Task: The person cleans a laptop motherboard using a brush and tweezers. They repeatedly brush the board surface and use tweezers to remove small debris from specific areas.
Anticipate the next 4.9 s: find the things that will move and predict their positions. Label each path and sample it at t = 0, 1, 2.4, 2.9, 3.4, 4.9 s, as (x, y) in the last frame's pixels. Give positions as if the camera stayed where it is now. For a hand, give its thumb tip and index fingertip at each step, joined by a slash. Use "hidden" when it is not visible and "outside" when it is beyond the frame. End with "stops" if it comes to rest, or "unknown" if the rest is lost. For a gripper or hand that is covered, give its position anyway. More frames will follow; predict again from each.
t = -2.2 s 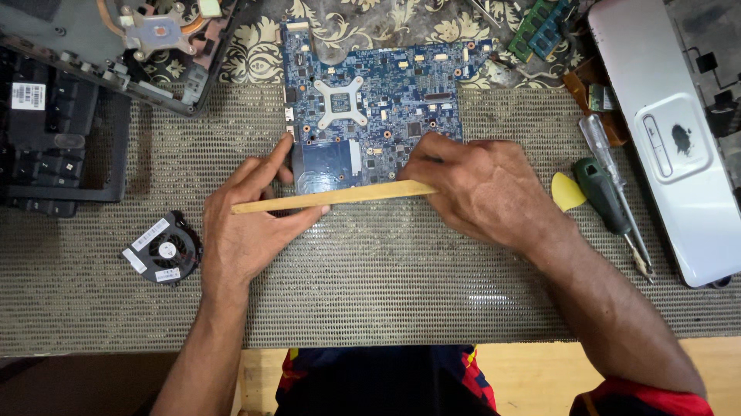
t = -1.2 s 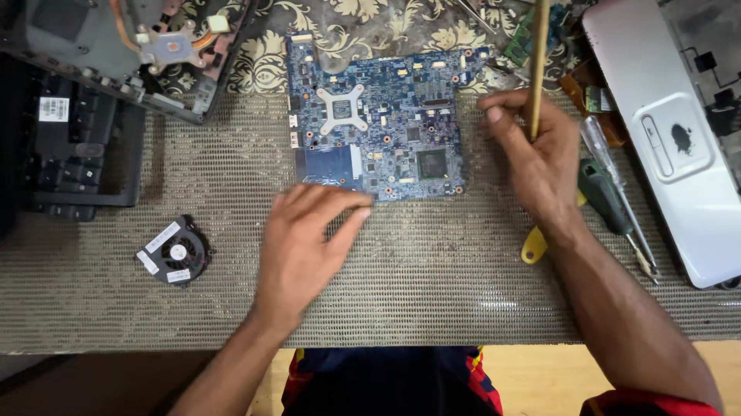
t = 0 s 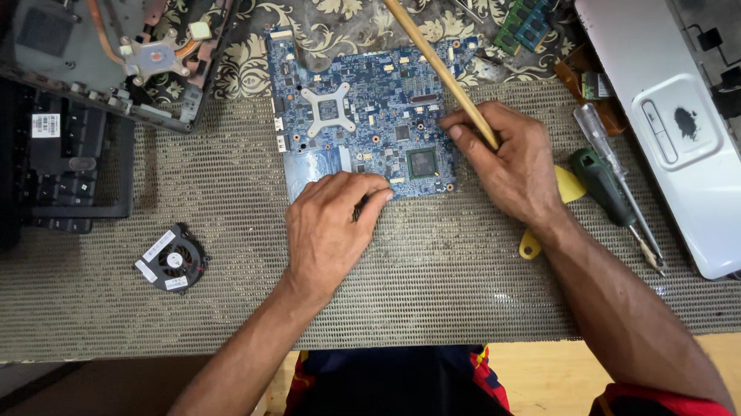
wooden-handled brush: (447, 79) (443, 74) (575, 147) (536, 160) (442, 128) (459, 96)
left hand: (389, 194)/(387, 191) (380, 189)/(385, 188) (306, 221)/(267, 161) (308, 218)/(281, 158) stops
right hand: (451, 130)/(444, 124) (450, 131)/(443, 125) (457, 150)/(443, 145) (404, 184)/(389, 166) (355, 169)/(351, 172) (378, 176)/(378, 166)

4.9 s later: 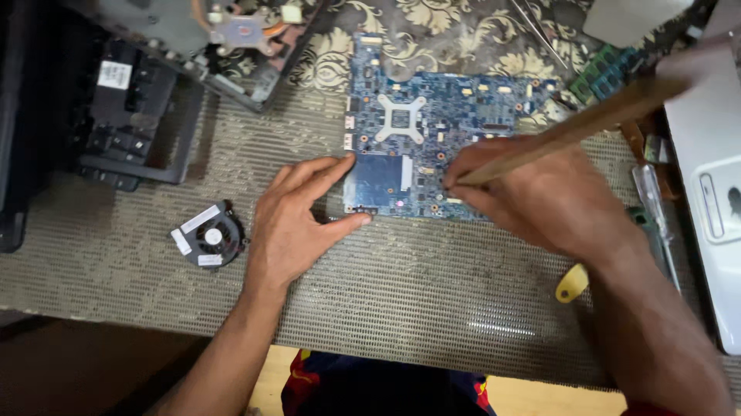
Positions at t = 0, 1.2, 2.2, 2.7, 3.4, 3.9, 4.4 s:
wooden-handled brush: (556, 136) (517, 199) outside hidden hidden (607, 83) (548, 135)
right hand: (450, 195)/(451, 185) (386, 202)/(385, 204) (632, 37)/(602, 31) unknown

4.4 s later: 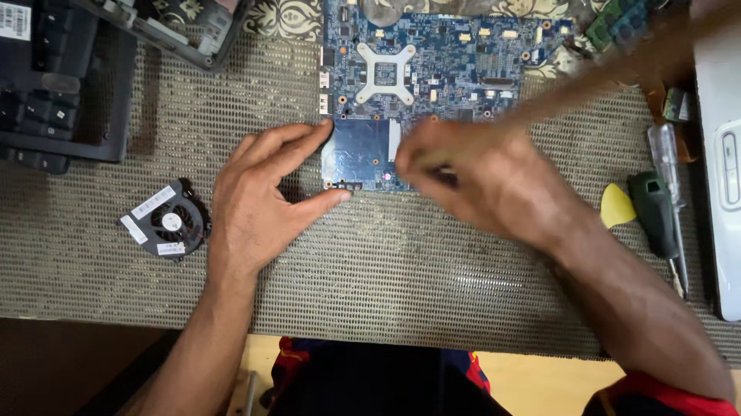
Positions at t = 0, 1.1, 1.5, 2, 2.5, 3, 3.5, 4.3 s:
wooden-handled brush: (562, 95) (582, 172) (585, 120) (553, 129) (585, 121) (653, 153) (648, 208) (645, 207)
right hand: (406, 179)/(406, 168) (416, 176)/(421, 185) (457, 158)/(419, 179) (434, 197)/(420, 218) (456, 157)/(430, 186) (477, 160)/(491, 158) (485, 184)/(485, 186) (480, 173)/(479, 179)

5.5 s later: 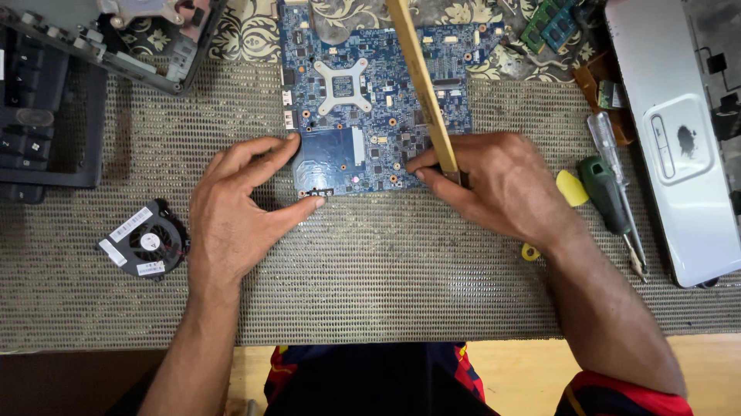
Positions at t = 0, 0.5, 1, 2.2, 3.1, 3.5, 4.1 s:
wooden-handled brush: (421, 87) (560, 65) (568, 52) (554, 64) stops
metal tweezers: outside outside outside (572, 128) (489, 149) stops
right hand: (422, 173)/(413, 164) (540, 174)/(563, 152) (568, 126)/(595, 102) (532, 112)/(526, 60) (428, 172)/(427, 165) (422, 172)/(421, 165) (423, 169)/(420, 165)

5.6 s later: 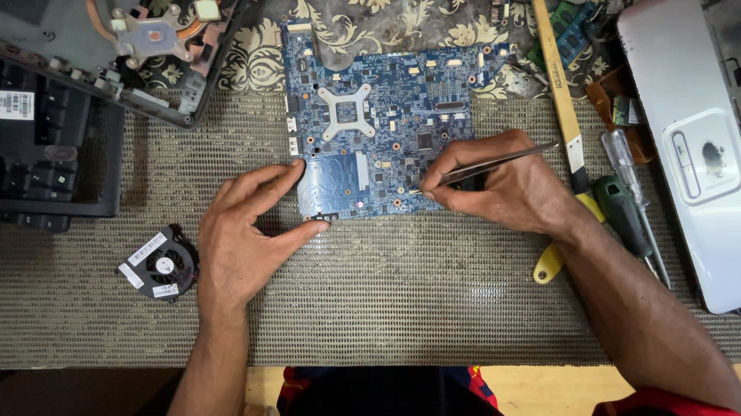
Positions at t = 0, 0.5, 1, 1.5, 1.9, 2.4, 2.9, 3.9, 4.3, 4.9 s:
metal tweezers: (489, 164) (488, 163) (487, 163) (485, 165) (487, 162) (483, 162) (484, 162) (510, 144) (457, 286) (522, 224)
left hand: (321, 228)/(298, 166) (321, 229)/(298, 166) (321, 228)/(298, 165) (321, 228)/(299, 166) (322, 228)/(299, 166) (321, 228)/(298, 166) (321, 228)/(298, 166) (322, 227)/(298, 165) (364, 282)/(359, 242) (305, 235)/(283, 201)
right hand: (425, 197)/(421, 188) (424, 196)/(420, 187) (428, 198)/(421, 190) (436, 194)/(419, 190) (424, 196)/(421, 187) (427, 196)/(424, 185) (427, 195)/(422, 187) (445, 173)/(437, 165) (393, 294)/(381, 278) (464, 216)/(462, 204)

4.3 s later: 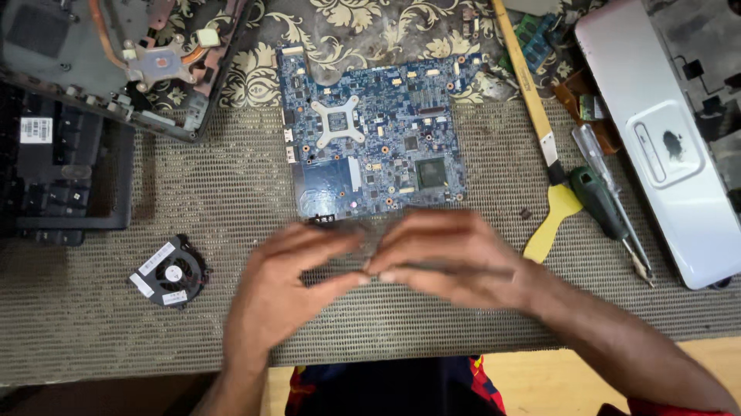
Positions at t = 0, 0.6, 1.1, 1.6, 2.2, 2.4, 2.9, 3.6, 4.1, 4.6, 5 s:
metal tweezers: (442, 269) (499, 214) (492, 204) (492, 204) (490, 204) (504, 194) (517, 156) (477, 211) (487, 213) stops
blue laptop motherboard: (373, 138) (373, 138) (373, 138) (373, 138) (373, 138) (369, 138) (355, 140) stops
left hand: (360, 277)/(353, 240) (303, 238)/(282, 208) (323, 233)/(303, 187) (324, 229)/(307, 185) (321, 232)/(304, 187) (320, 229)/(304, 186) (337, 267)/(322, 225) (337, 252)/(316, 186) stops
right hand: (385, 280)/(374, 267) (447, 210)/(445, 200) (437, 201)/(434, 191) (437, 200)/(434, 190) (437, 201)/(432, 191) (449, 190)/(448, 179) (465, 160)/(458, 152) (442, 198)/(439, 188) stops

